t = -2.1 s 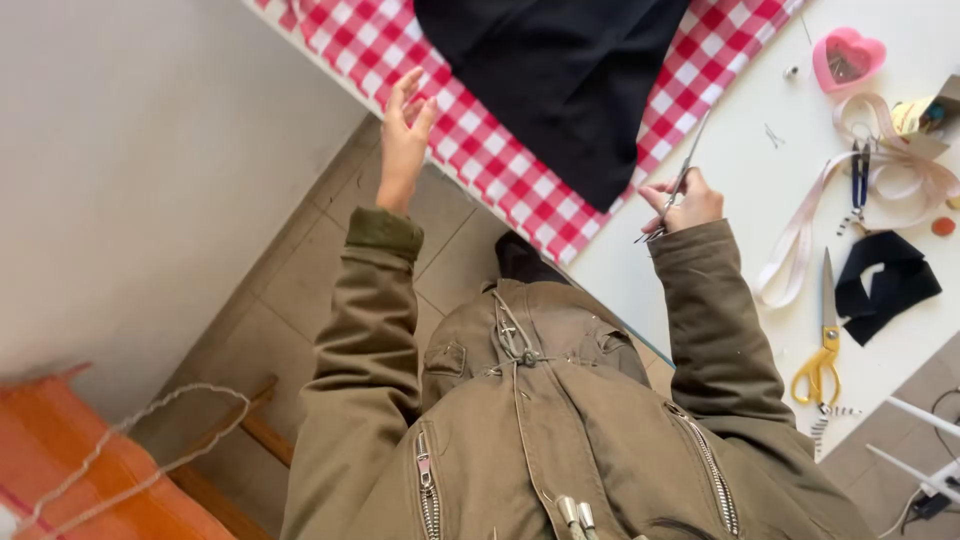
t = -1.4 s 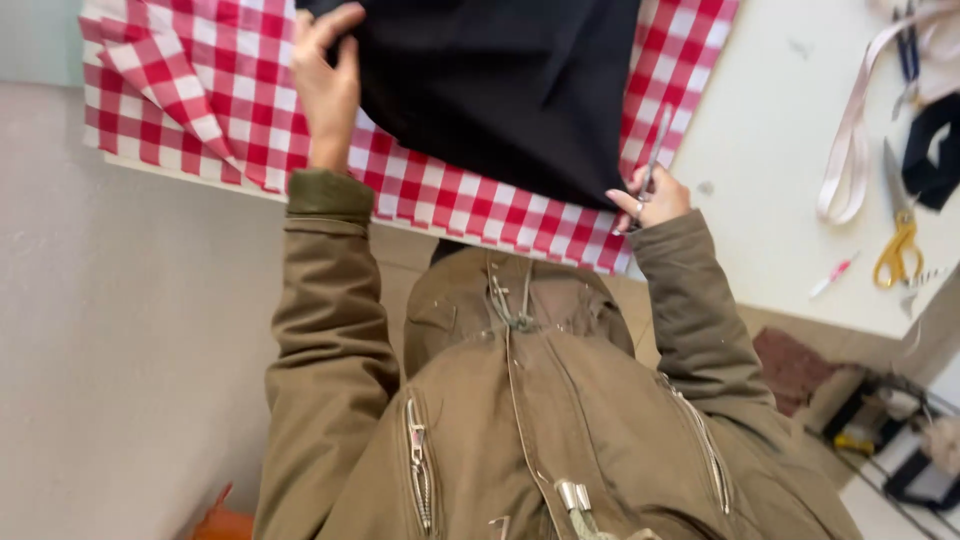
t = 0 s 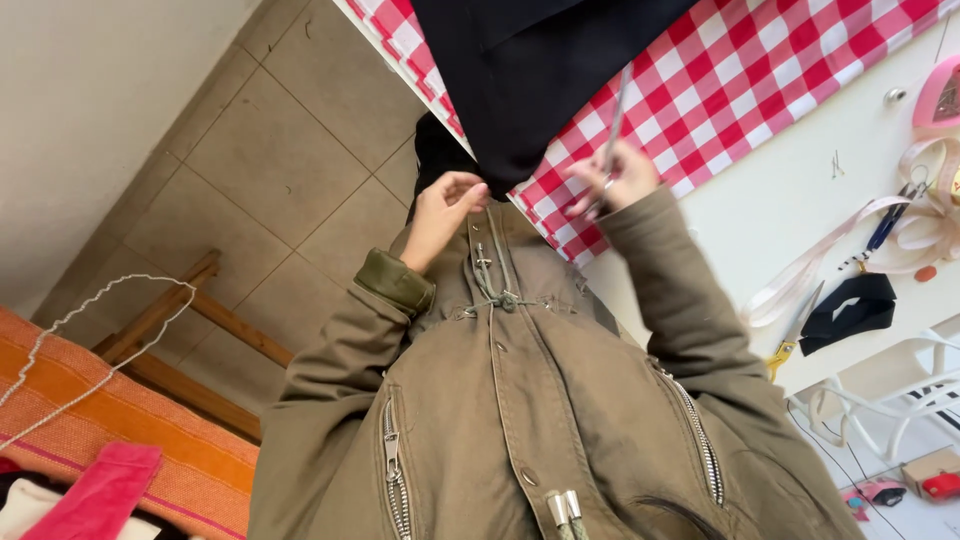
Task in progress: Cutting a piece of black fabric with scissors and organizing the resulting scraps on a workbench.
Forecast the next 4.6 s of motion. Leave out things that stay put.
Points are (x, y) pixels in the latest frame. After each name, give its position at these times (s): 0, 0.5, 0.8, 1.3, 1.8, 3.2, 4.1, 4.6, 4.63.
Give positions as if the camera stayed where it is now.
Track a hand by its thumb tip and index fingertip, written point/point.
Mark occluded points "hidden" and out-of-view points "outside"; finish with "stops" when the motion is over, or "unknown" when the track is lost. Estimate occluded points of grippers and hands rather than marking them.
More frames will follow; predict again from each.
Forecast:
black fabric piece: (533, 52) (533, 55) (532, 61) (536, 69) (535, 79) stops
silver metal scissors: (612, 143) (579, 151) (623, 140) (642, 139) (624, 128) (565, 222) (562, 216) stops
left hand: (479, 186)/(480, 180) (491, 185)/(496, 198) (497, 191)/(502, 200) (534, 167)/(529, 178) (534, 177)/(536, 187) (539, 192)/(542, 202) stops
right hand: (585, 161)/(596, 163) (545, 160)/(565, 164) (595, 130)/(613, 140) (602, 137)/(624, 148) (595, 131)/(613, 142) (553, 256)/(562, 247) (550, 250)/(566, 254) (551, 247)/(562, 248) (551, 246)/(561, 247)

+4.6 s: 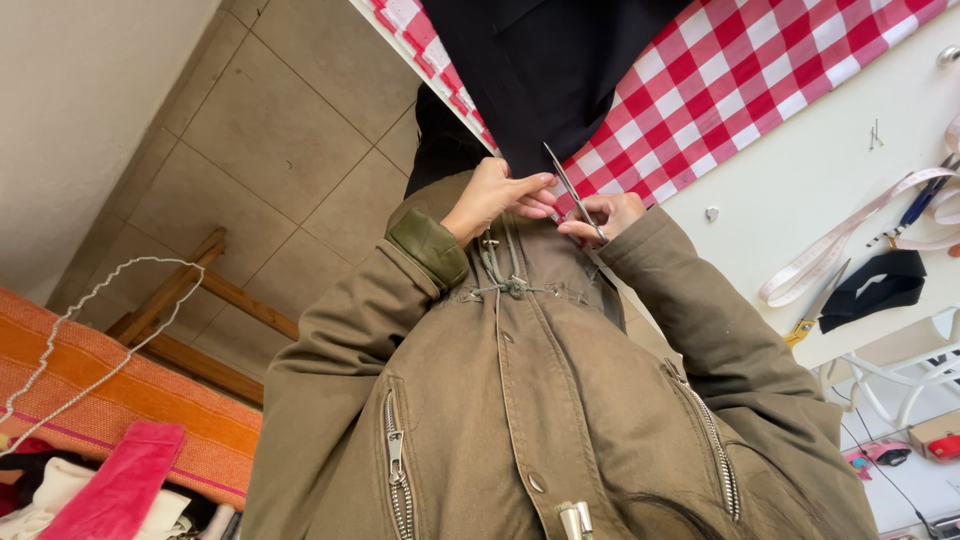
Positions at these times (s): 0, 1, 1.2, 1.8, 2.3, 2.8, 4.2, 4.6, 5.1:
black fabric piece: (543, 51) (545, 45) (546, 45) (545, 42) (544, 36) (546, 32) (551, 14) (554, 13) (555, 7)
silver metal scissors: (571, 192) (570, 178) (567, 175) (564, 168) (558, 158) (555, 148) (540, 120) (537, 114) (531, 102)
right hand: (561, 228)/(571, 228) (558, 219)/(571, 223) (556, 216)/(563, 211) (550, 208)/(556, 202) (544, 196)/(552, 196) (539, 184)/(551, 195) (521, 159)/(536, 164) (518, 155)/(531, 158) (511, 142)/(525, 145)

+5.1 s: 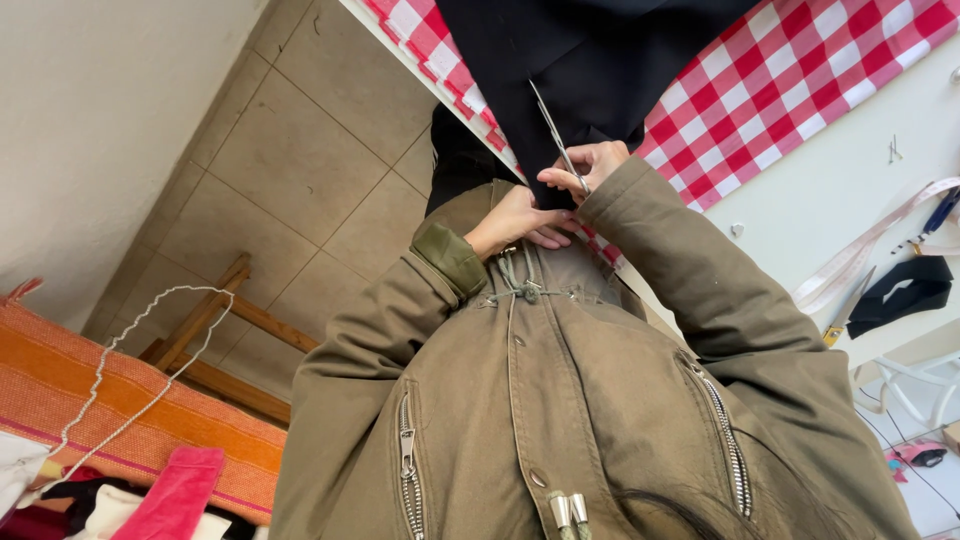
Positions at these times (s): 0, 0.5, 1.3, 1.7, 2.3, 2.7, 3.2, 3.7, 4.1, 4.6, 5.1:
black fabric piece: (578, 52) (577, 51) (581, 44) (580, 39) (582, 28) (582, 22) (582, 14) (585, 6) (590, 3) outside outside
silver metal scissors: (558, 139) (554, 135) (548, 121) (543, 115) (538, 100) (531, 89) (525, 79) (520, 70) (520, 70) (515, 58) (512, 45)
right hand: (541, 177)/(553, 178) (537, 174)/(549, 175) (530, 157)/(541, 164) (525, 151)/(539, 156) (518, 139)/(535, 145) (510, 129)/(527, 138) (502, 116)/(518, 128) (498, 107)/(513, 119) (495, 105)/(519, 120) (489, 92)/(514, 111) (485, 81)/(514, 99)

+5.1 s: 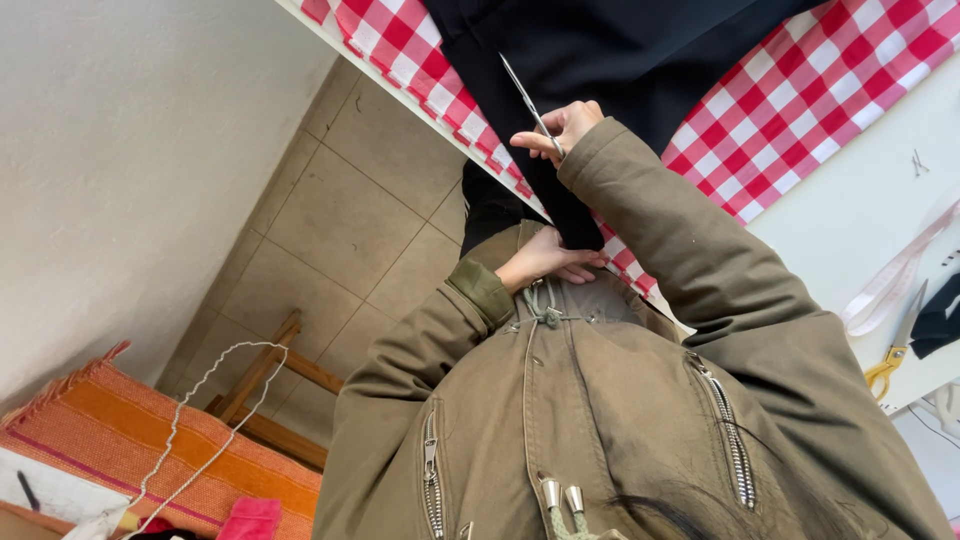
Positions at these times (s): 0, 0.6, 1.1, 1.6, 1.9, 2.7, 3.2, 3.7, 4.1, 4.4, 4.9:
black fabric piece: (600, 52) (603, 43) (606, 44) (605, 35) (609, 31) (606, 37) (720, 153) (726, 166) (740, 153) (680, 141) (763, 139)
silver metal scissors: (533, 108) (525, 98) (517, 87) (509, 76) (538, 95) (648, 159) (800, 255) (822, 278) (821, 197) (699, 33) outside
left hand: (594, 252)/(602, 252) (595, 250)/(600, 252) (594, 253)/(599, 253) (592, 251)/(597, 250) (564, 242)/(574, 240) (468, 100)/(446, 48) (558, 218)/(558, 201) (608, 96)/(597, 81) (615, 89)/(627, 77) (600, 77)/(615, 61) (567, 10)/(579, 10)
right hand: (511, 140)/(538, 151) (504, 130)/(530, 141) (494, 119)/(521, 131) (487, 109)/(514, 119) (526, 137)/(551, 136) (636, 191)/(650, 174) (773, 286)/(793, 276) (798, 286)/(817, 284) (785, 193)/(825, 165) (714, 30)/(708, 44) (927, 148)/outside

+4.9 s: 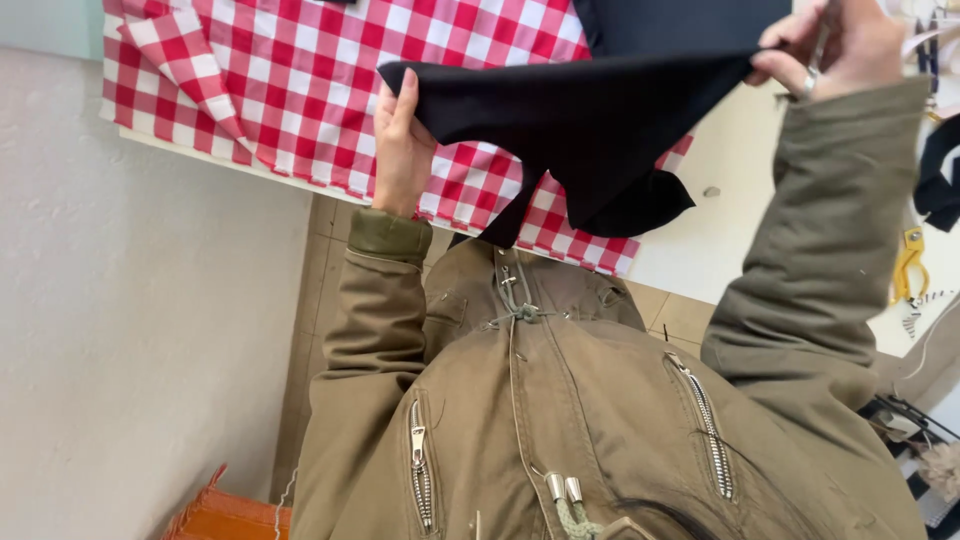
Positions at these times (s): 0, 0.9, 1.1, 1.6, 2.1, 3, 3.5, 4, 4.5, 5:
black fabric piece: (607, 105) (584, 77) (590, 87) (588, 80) (588, 85) stops
silver metal scissors: (821, 42) (610, 175) (584, 213) (554, 193) stops
left hand: (402, 76)/(417, 70) (522, 170)/(521, 168) (522, 163)/(524, 158) (522, 161)/(513, 150) (521, 161)/(519, 164) (523, 163)/(520, 175) stops
right hand: (752, 52)/(784, 38) (592, 206)/(600, 192) (579, 243)/(581, 239) (542, 226)/(550, 224) stops

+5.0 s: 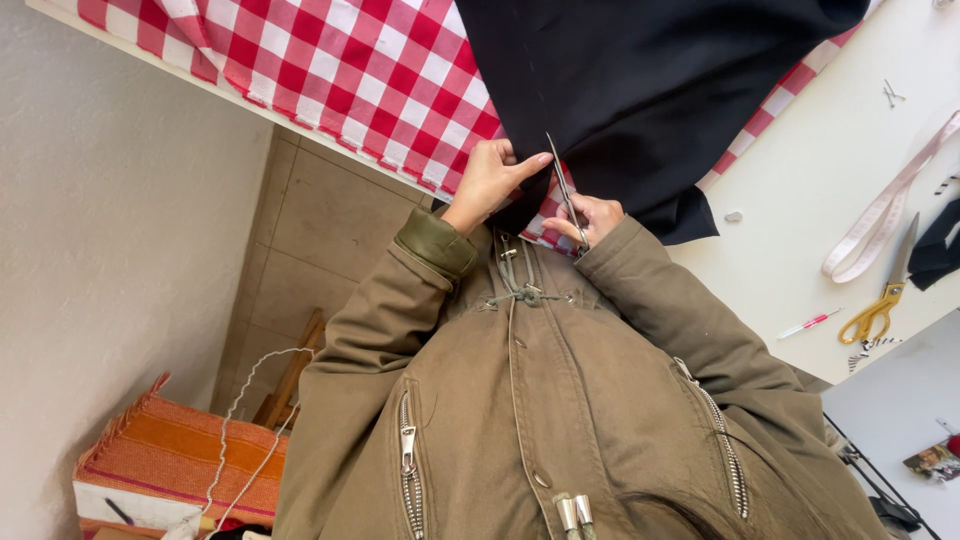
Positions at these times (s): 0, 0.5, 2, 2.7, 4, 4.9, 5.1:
silver metal scissors: (566, 191) (565, 191) (562, 176) (558, 164) (554, 141) (551, 128) (547, 118)
left hand: (547, 157)/(544, 161) (547, 157)/(545, 161) (543, 156)/(538, 167) (542, 158)/(541, 167) (542, 164)/(529, 178) stops
right hand: (544, 225)/(562, 223) (546, 226)/(563, 225) (539, 208)/(557, 210) (537, 197)/(556, 199) (534, 170)/(549, 179) (531, 160)/(545, 166) (527, 153)/(545, 160)

